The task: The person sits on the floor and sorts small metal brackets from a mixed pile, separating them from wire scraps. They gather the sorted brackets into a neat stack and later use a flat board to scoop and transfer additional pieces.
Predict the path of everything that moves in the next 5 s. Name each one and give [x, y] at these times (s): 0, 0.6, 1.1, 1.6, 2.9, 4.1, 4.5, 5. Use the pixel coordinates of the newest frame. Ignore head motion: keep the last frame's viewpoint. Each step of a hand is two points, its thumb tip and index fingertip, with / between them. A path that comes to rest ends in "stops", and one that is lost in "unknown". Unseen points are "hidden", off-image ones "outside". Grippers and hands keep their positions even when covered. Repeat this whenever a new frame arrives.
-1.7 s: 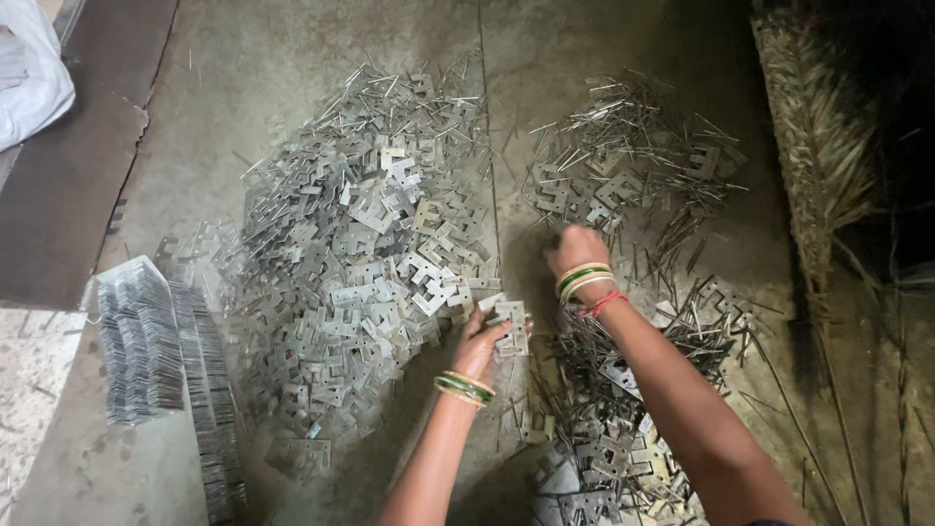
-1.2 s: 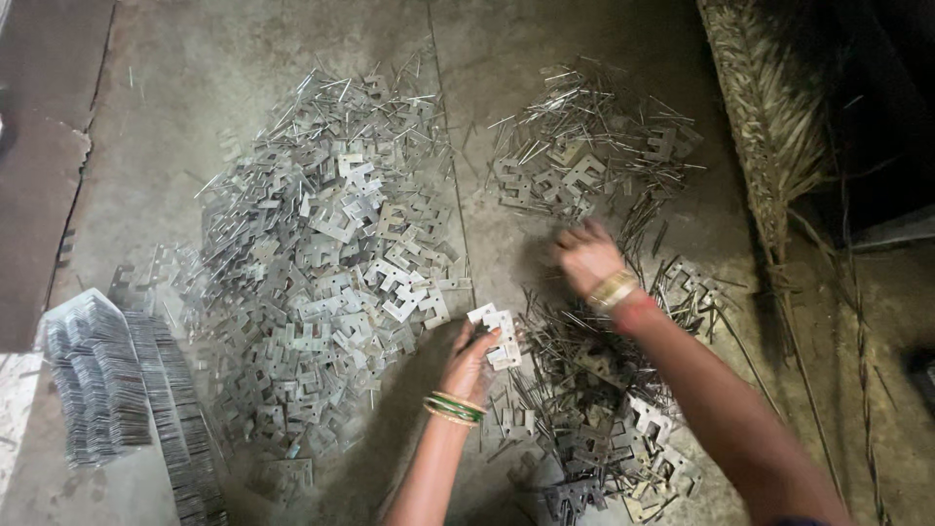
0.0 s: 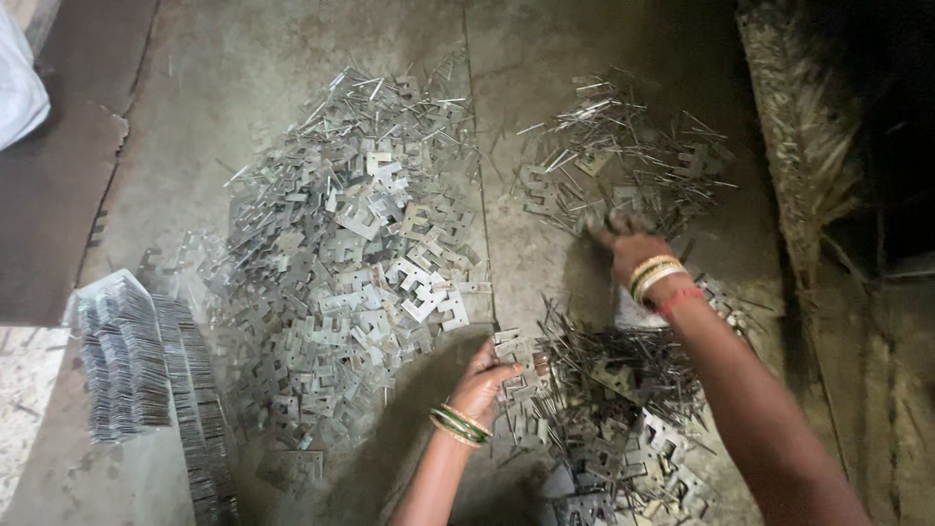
stack of E-shaped metal brackets: [516, 359] [533, 356] [531, 352] [543, 363] [527, 342] [523, 361] [521, 363] [521, 333]
E-shaped metal bracket: hidden [592, 286] [588, 307] hidden hidden hidden hidden hidden
E-shaped metal bracket: hidden hidden [599, 271] [599, 271] [546, 327] hidden hidden hidden
left hand: [517, 370]/[510, 335] [540, 363]/[533, 329] [539, 359]/[528, 322] [549, 352]/[524, 329] [530, 335]/[515, 318] [534, 359]/[518, 340] [529, 354]/[523, 342] [547, 345]/[530, 319]
right hand: [625, 260]/[590, 223] [590, 306]/[611, 291] [602, 302]/[600, 293] [639, 301]/[624, 288] [561, 301]/[571, 274] [622, 305]/[584, 290] [599, 312]/[584, 289] [597, 314]/[564, 302]

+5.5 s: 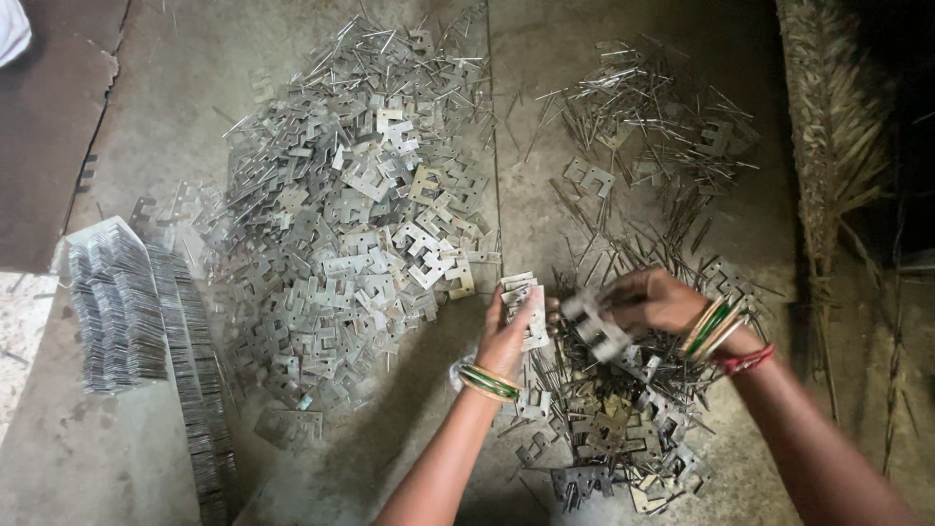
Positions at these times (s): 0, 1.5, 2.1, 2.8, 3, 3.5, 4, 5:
stack of E-shaped metal brackets: [524, 310] [520, 341] [547, 339] [554, 339] [559, 351] [525, 291] [527, 238] [524, 250]
flat E-shaped metal plate: hidden hidden [640, 300] [587, 315] [584, 319] [697, 227] [713, 159] [716, 177]
small heap of wire scraps and brackets: [647, 124] [647, 124] [647, 124] [647, 124] [647, 124] [647, 124] [637, 136] [620, 153]
left hand: [534, 296]/[512, 284] [488, 309]/[514, 313] [562, 342]/[552, 312] [554, 318]/[544, 303] [541, 309]/[567, 314] [545, 289]/[531, 271] [520, 260]/[521, 235] [522, 269]/[519, 243]
right hand: [605, 309]/[598, 294] [707, 247]/[727, 249] [648, 303]/[649, 287] [604, 321]/[605, 311] [603, 333]/[601, 323] [698, 241]/[700, 220] [704, 159]/[738, 172] [730, 190]/[742, 174]

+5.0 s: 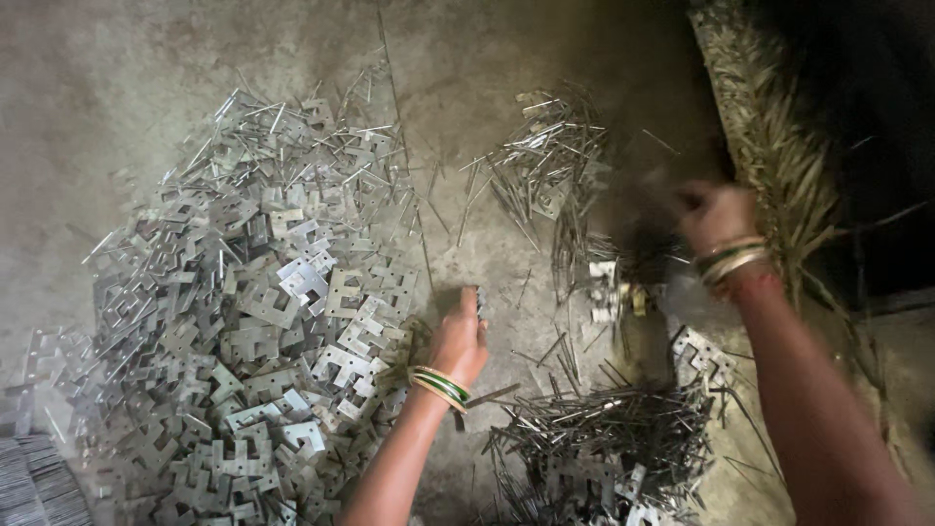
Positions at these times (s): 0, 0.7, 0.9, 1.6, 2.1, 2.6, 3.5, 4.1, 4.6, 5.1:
stack of E-shaped metal brackets: [479, 304] [493, 316] [492, 315] [489, 310] [493, 312] [497, 301] [507, 380] [521, 416] [537, 434] [553, 454]
flat E-shaped metal plate: [662, 197] [609, 91] [564, 95] [713, 129] [615, 231] [469, 124] [547, 346] hidden hidden hidden
small heap of wire scraps and brackets: [562, 190] [579, 189] [568, 194] [575, 291] stops
left hand: [480, 324]/[472, 296] [478, 341]/[484, 307] [480, 338]/[485, 305] [485, 329]/[479, 299] [487, 326]/[483, 299] [485, 321]/[486, 284] [522, 376]/[507, 356] [536, 417]/[517, 377] [556, 431]/[540, 396] [514, 411]/[568, 416]
right hand: [678, 210]/[687, 191] [616, 111]/[624, 97] [579, 107]/[574, 91] [707, 157]/[716, 153] [638, 227]/[624, 218] [494, 135]/[495, 136] [583, 367]/[578, 344] [632, 288]/[640, 243] [629, 302]/[643, 253] [623, 307]/[633, 253]

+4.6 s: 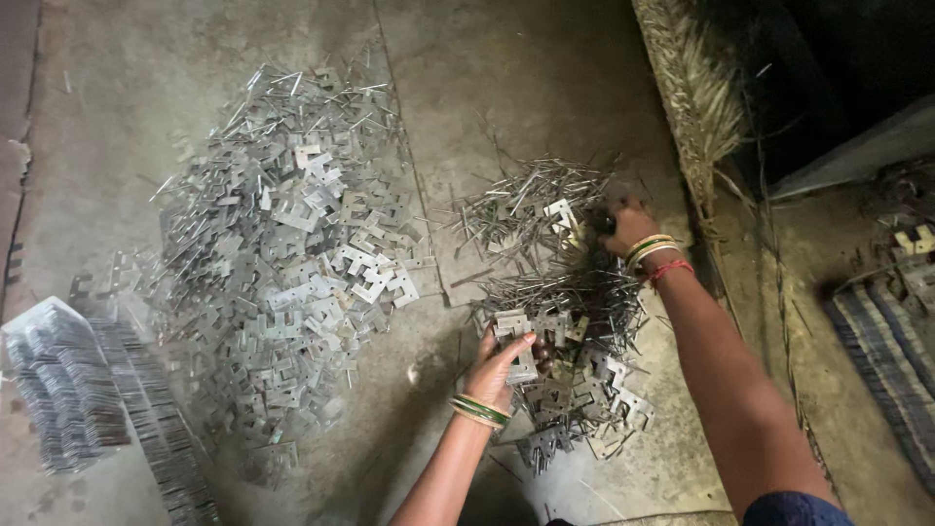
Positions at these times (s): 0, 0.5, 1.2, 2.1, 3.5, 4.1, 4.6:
stack of E-shaped metal brackets: [516, 345] [525, 350] [517, 352] [521, 353] [492, 364] [505, 349] [505, 344]
E-shaped metal bracket: hidden hidden [618, 251] [586, 299] hidden hidden hidden
left hand: [530, 338]/[518, 317] [492, 316]/[537, 321] [462, 322]/[526, 316] [512, 346]/[526, 324] [502, 361]/[495, 336] [517, 354]/[503, 320] [512, 344]/[497, 322]
right hand: [597, 240]/[607, 197] [592, 244]/[597, 196] [627, 268]/[622, 256] [619, 324]/[611, 305] [588, 214]/[575, 197] [598, 306]/[594, 292] [556, 252]/[554, 239]

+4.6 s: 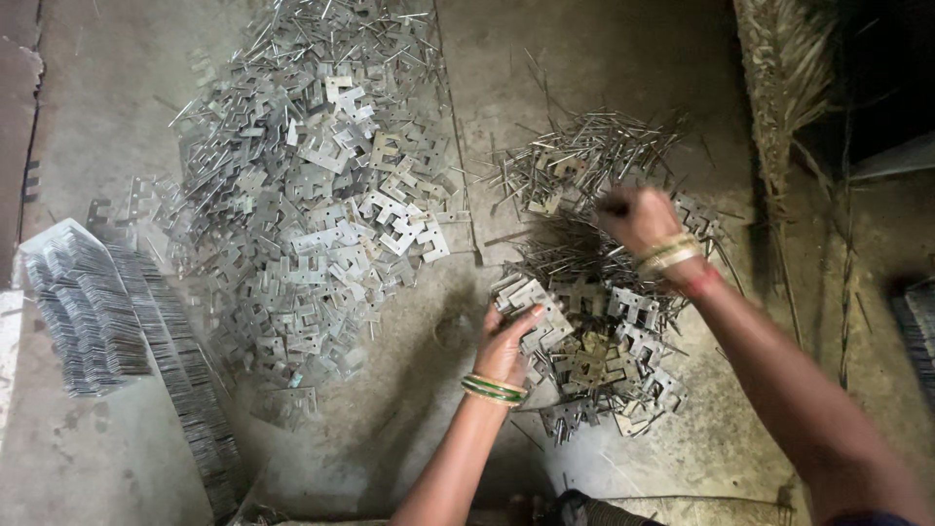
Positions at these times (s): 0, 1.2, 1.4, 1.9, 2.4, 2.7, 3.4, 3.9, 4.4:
stack of E-shaped metal brackets: [532, 311] [507, 321] [513, 321] [530, 324] [531, 324] [527, 322] [518, 324] [506, 330] [517, 333]
E-shaped metal bracket: hidden hidden [610, 222] [610, 222] [597, 224] [591, 257] hidden hidden hidden
left hand: [540, 312]/[525, 288] [518, 325]/[501, 298] [526, 323]/[509, 295] [523, 303]/[524, 296] [505, 293]/[543, 298] [501, 294]/[533, 293] [494, 299]/[519, 296] [481, 306]/[506, 302] [495, 310]/[521, 306]
right hand: [597, 219]/[595, 205] [648, 221]/[642, 216] [651, 261]/[634, 258] [622, 281]/[605, 272] [598, 249]/[606, 216] [610, 273]/[609, 257] [608, 281]/[604, 262] [573, 209]/[576, 197] [564, 240]/[527, 188]

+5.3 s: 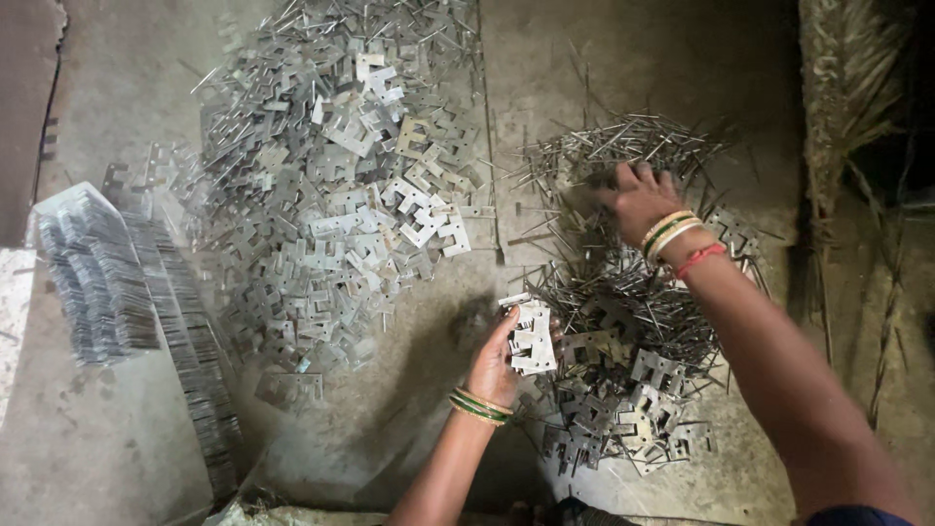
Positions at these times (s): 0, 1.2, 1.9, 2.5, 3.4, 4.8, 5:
stack of E-shaped metal brackets: [532, 336] [534, 330] [532, 326] [524, 331] [521, 330] [509, 340] [522, 340]
small heap of wire scraps and brackets: [617, 161] [617, 161] [617, 161] [617, 161] [631, 163] [630, 176] [630, 215]
left hand: [514, 313]/[541, 312] [527, 300]/[540, 305] [499, 293]/[540, 297] [491, 300]/[536, 305] [491, 300]/[526, 303] [477, 311]/[515, 312] [503, 313]/[529, 314]
right hand: [619, 214]/[595, 189] [601, 245]/[572, 240] [599, 195]/[577, 175] [590, 221]/[578, 185] [587, 235]/[583, 183] [671, 199]/[678, 208] [664, 260]/[640, 239]

